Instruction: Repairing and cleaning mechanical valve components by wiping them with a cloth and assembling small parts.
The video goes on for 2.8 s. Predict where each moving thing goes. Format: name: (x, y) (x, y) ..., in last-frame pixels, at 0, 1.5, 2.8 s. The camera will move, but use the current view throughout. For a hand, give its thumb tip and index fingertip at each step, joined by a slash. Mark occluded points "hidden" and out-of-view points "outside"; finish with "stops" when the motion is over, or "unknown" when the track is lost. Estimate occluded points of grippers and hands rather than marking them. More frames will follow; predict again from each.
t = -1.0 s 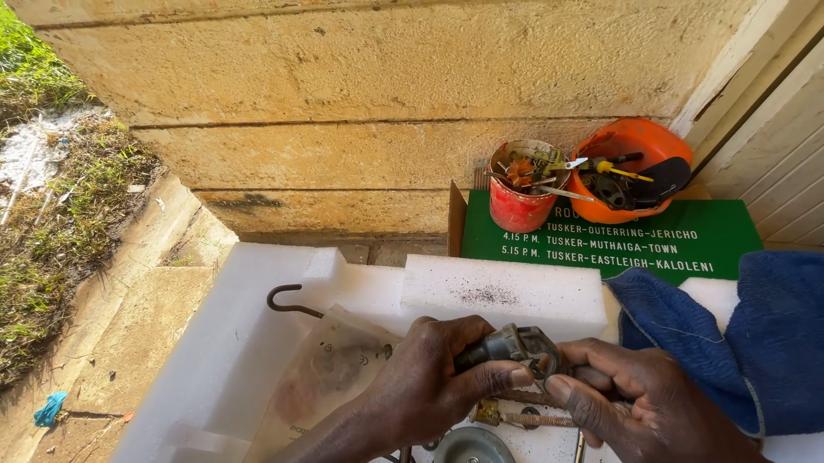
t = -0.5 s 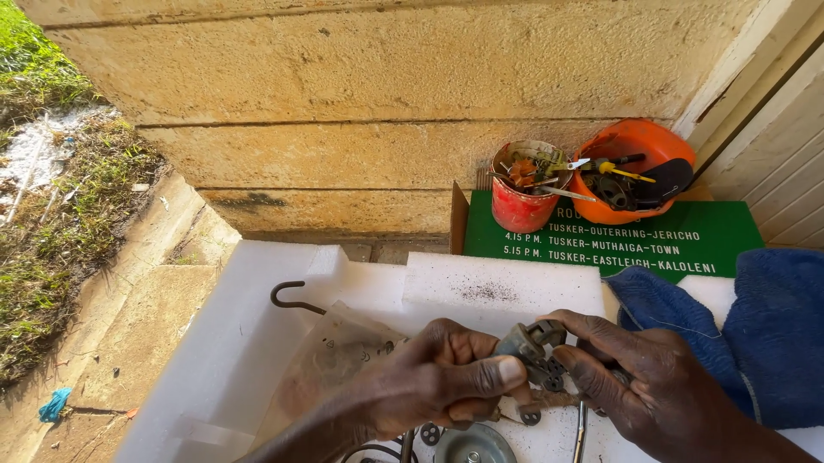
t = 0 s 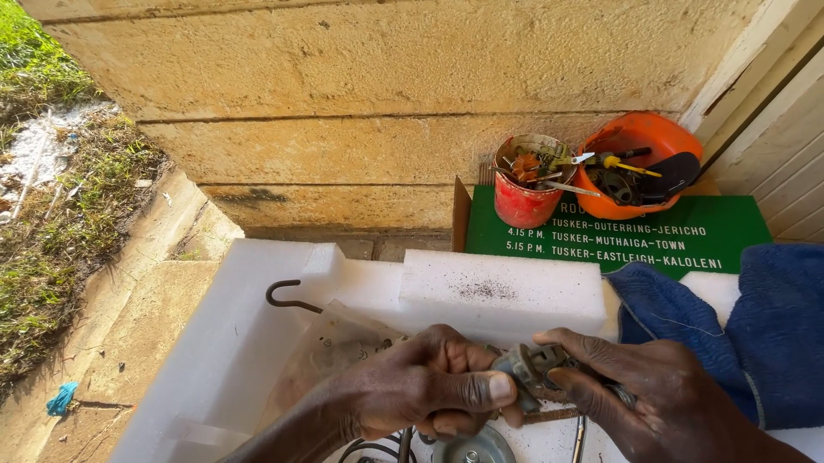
grey metal valve with lever handle: (528, 365) (511, 326) (548, 362)
thin flat metal tool: (556, 414) (544, 426) (527, 423)
left hand: (510, 388)/(515, 430) (505, 354)/(489, 371) (524, 383)/(531, 404)
right hand: (562, 383)/(540, 332) (549, 433)/(532, 405) (580, 358)/(556, 323)

